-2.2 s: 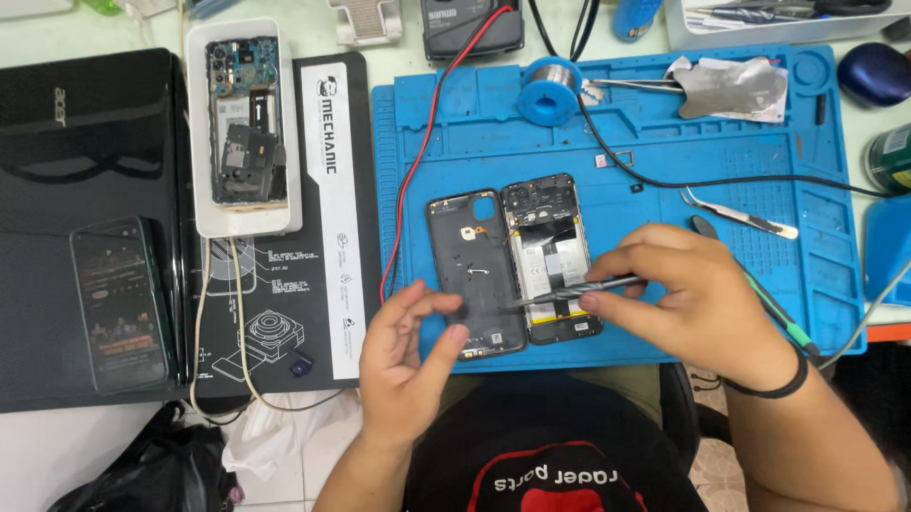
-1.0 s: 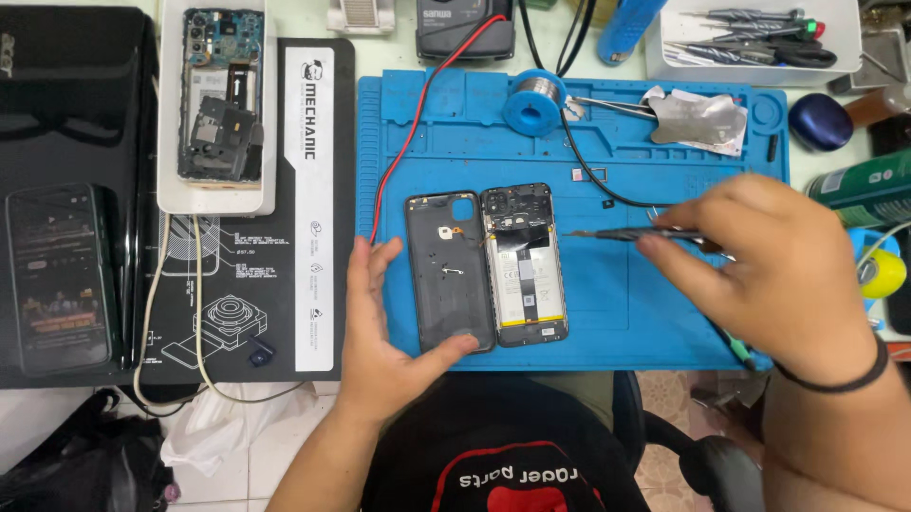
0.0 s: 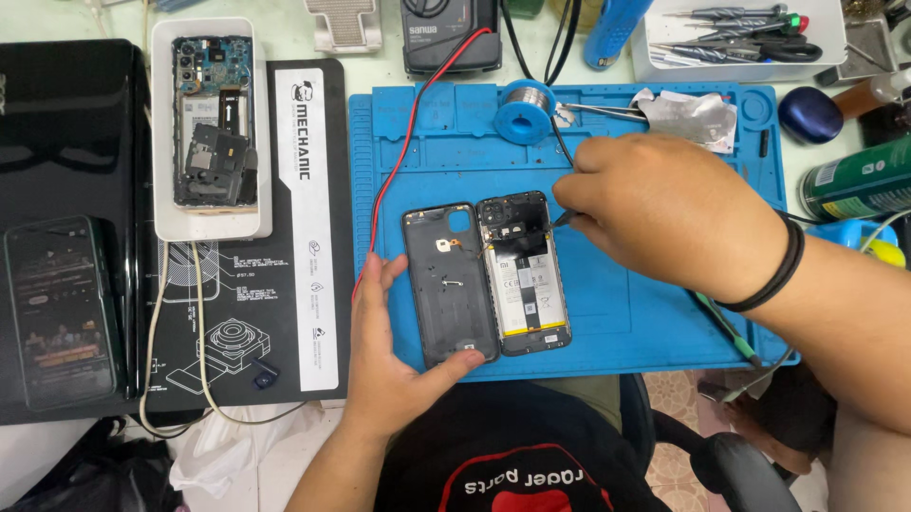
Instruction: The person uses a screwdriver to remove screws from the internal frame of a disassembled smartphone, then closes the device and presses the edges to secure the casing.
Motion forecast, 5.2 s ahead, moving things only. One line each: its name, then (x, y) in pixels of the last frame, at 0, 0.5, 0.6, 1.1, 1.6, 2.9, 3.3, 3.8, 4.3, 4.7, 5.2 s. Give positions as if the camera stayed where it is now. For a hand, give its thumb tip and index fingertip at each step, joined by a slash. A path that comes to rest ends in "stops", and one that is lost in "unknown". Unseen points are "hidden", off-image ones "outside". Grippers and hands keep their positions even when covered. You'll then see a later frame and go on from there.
silver precision screwdriver: (572, 215) (562, 217) (568, 211) (567, 213) (572, 214) (537, 319) (557, 337) (590, 350) (656, 340) (634, 334) (605, 187)
left hand: (476, 357)/(367, 256) (475, 350)/(375, 254) (479, 348)/(381, 254) (479, 342)/(383, 252) (482, 346)/(387, 254) (437, 361)/(377, 290) (466, 361)/(400, 281) (497, 367)/(440, 299) (475, 355)/(388, 272) (435, 336)/(389, 268) (431, 336)/(386, 265)
right hand: (573, 226)/(583, 209) (571, 219)/(605, 201) (556, 232)/(575, 196) (568, 227)/(583, 202) (574, 230)/(591, 204) (543, 339)/(541, 303) (572, 360)/(571, 322) (600, 363)/(602, 337) (672, 358)/(679, 324) (646, 352)/(653, 331) (614, 197)/(626, 176)

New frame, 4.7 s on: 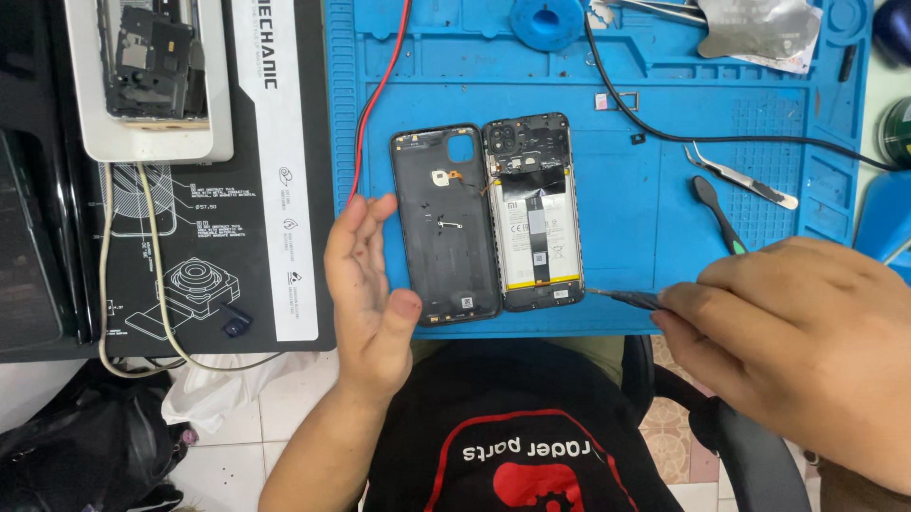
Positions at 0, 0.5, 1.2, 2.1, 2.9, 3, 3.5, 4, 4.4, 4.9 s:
silver precision screwdriver: (655, 302) (644, 106) (578, 69) (557, 90) (573, 85) (571, 86) (479, 236) (552, 278) stops
left hand: (410, 296)/(358, 209) (405, 295)/(355, 205) (396, 286)/(348, 194) (396, 292)/(350, 201) (381, 295)/(350, 207) (379, 294)/(349, 208) (365, 291)/(350, 207) (441, 313)/(385, 246) (455, 307)/(400, 236) (449, 306)/(393, 231)
right hand: (667, 324)/(680, 299) (655, 122)/(678, 90) (579, 89)/(582, 61) (557, 76)/(617, 48) (570, 108)/(603, 63) (573, 112)/(595, 72) (485, 254)/(490, 230) (563, 302)/(578, 265) stops

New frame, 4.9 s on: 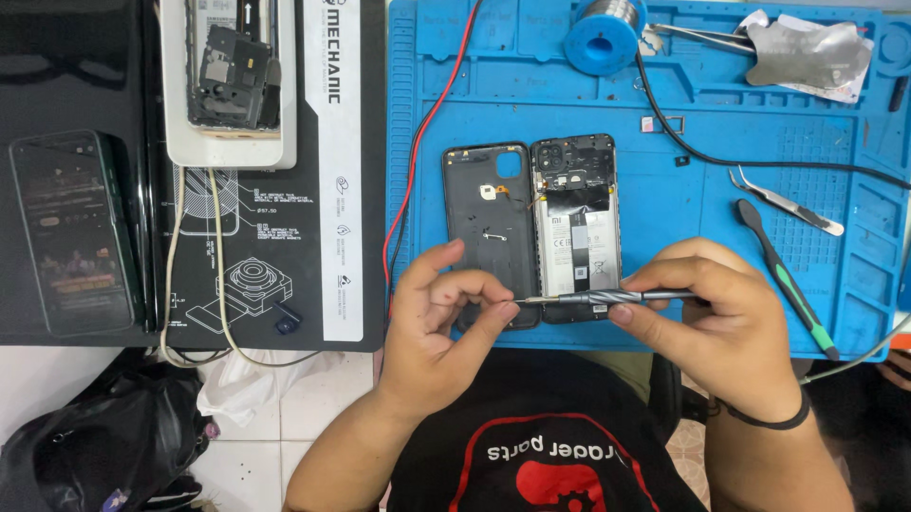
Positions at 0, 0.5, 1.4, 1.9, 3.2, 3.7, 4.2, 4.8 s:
silver precision screwdriver: (609, 296) (604, 316) (606, 332) (675, 274) (634, 110) (638, 111) (638, 113) (714, 205)
left hand: (506, 316)/(459, 243) (481, 318)/(436, 239) (500, 340)/(475, 259) (479, 288)/(415, 219) (480, 276)/(433, 214) (481, 280)/(434, 219) (478, 283)/(434, 221) (484, 307)/(422, 240)
right hand: (618, 319)/(633, 287) (612, 339)/(636, 305) (618, 350)/(638, 315) (682, 288)/(706, 258) (645, 99)/(679, 68) (644, 96)/(668, 67) (647, 121)/(680, 81) (700, 229)/(721, 195)

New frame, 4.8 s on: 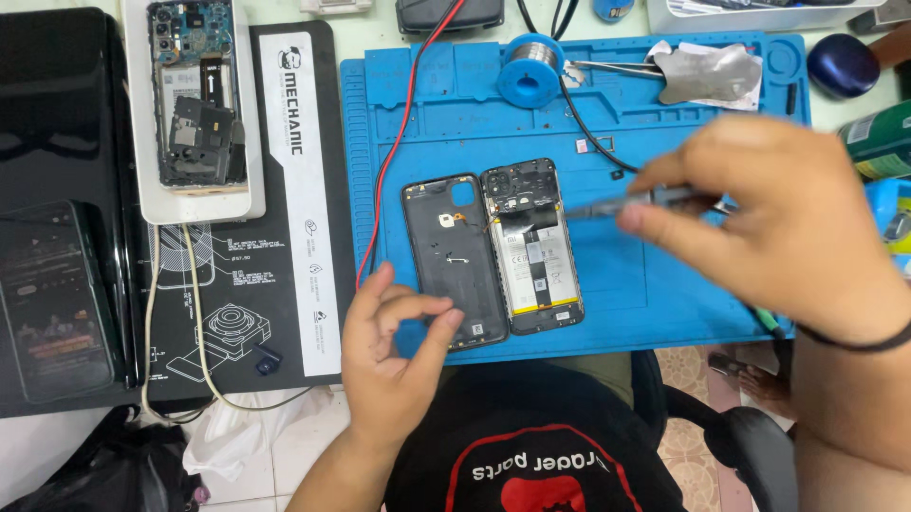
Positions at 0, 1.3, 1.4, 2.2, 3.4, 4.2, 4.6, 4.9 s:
silver precision screwdriver: (641, 201) (647, 164) (633, 147) (583, 125) (579, 127) (494, 231) (548, 252) (546, 266)
left hand: (457, 318)/(392, 259) (494, 324)/(393, 237) (494, 322)/(393, 236) (489, 314)/(389, 228) (490, 317)/(397, 228) (485, 313)/(391, 231) (458, 293)/(437, 260) (463, 294)/(456, 277)
right hand: (633, 222)/(645, 191) (660, 177)/(683, 153) (644, 157)/(668, 134) (594, 138)/(585, 116) (590, 137)/(621, 106) (513, 240)/(515, 221) (563, 262)/(565, 240) (567, 274)/(568, 255)

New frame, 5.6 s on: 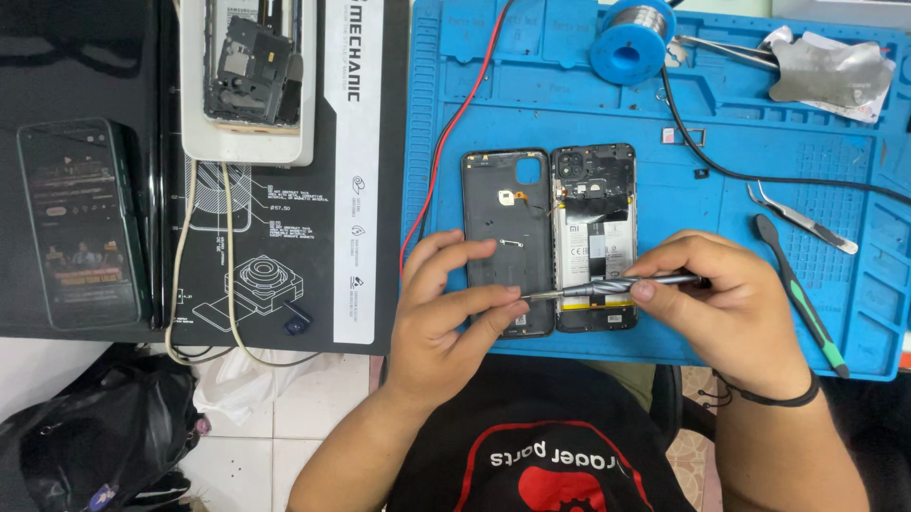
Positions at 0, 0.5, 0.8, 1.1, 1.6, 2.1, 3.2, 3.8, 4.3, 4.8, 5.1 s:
silver precision screwdriver: (615, 286) (613, 288) (617, 299) (655, 268) (643, 130) (605, 126) (576, 135) (575, 133) (595, 127) (681, 270) (678, 308)
left hand: (521, 314)/(514, 294) (521, 315)/(517, 296) (524, 317)/(523, 298) (542, 330)/(493, 241) (530, 305)/(451, 215) (531, 304)/(455, 217) (538, 308)/(465, 218) (536, 310)/(463, 220) (537, 314)/(461, 226) (542, 319)/(522, 282) (578, 327)/(576, 310)
right hand: (636, 293)/(639, 280) (632, 295)/(635, 281) (641, 310)/(641, 287) (675, 281)/(682, 261) (653, 143)/(669, 120) (623, 131)/(625, 107) (583, 130)/(626, 101) (591, 131)/(590, 93) (600, 138)/(628, 103) (703, 294)/(716, 252) (694, 332)/(706, 299)

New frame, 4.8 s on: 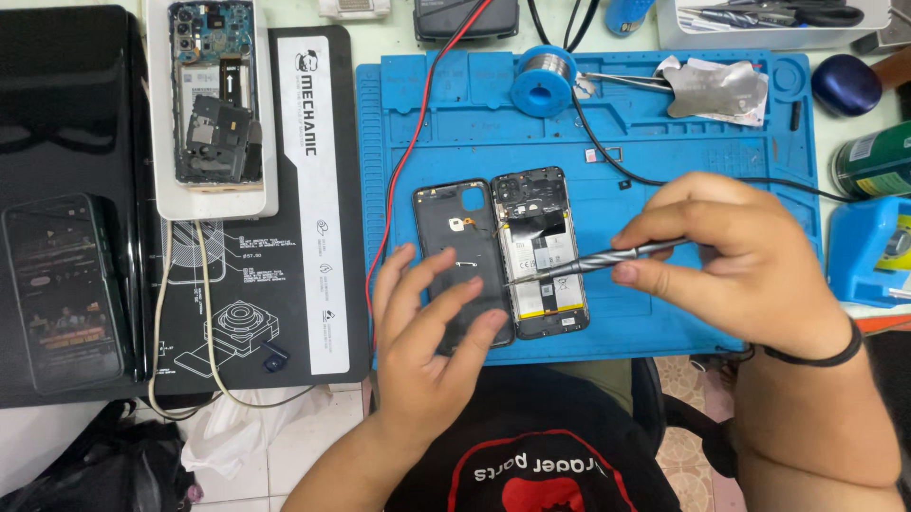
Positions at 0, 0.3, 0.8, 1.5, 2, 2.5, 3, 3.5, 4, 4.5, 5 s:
silver precision screwdriver: (601, 260) (610, 295) (623, 318) (628, 315) (618, 211) (564, 197) (521, 199) (529, 197) (531, 208) (640, 206) (625, 260)
left hand: (495, 319)/(473, 288) (527, 322)/(522, 307) (542, 339)/(534, 328) (551, 356)/(513, 278) (495, 305)/(414, 234) (496, 304)/(417, 231) (493, 308)/(416, 229) (492, 305)/(419, 226) (495, 308)/(422, 230) stops
right hand: (621, 278)/(625, 242) (626, 314)/(631, 284) (640, 337)/(644, 306) (657, 328)/(659, 302) (645, 221)/(652, 198) (576, 208)/(594, 188) (532, 199)/(549, 176) (543, 199)/(550, 173) (541, 212)/(560, 187) (657, 212)/(672, 195) (631, 279)/(643, 264)

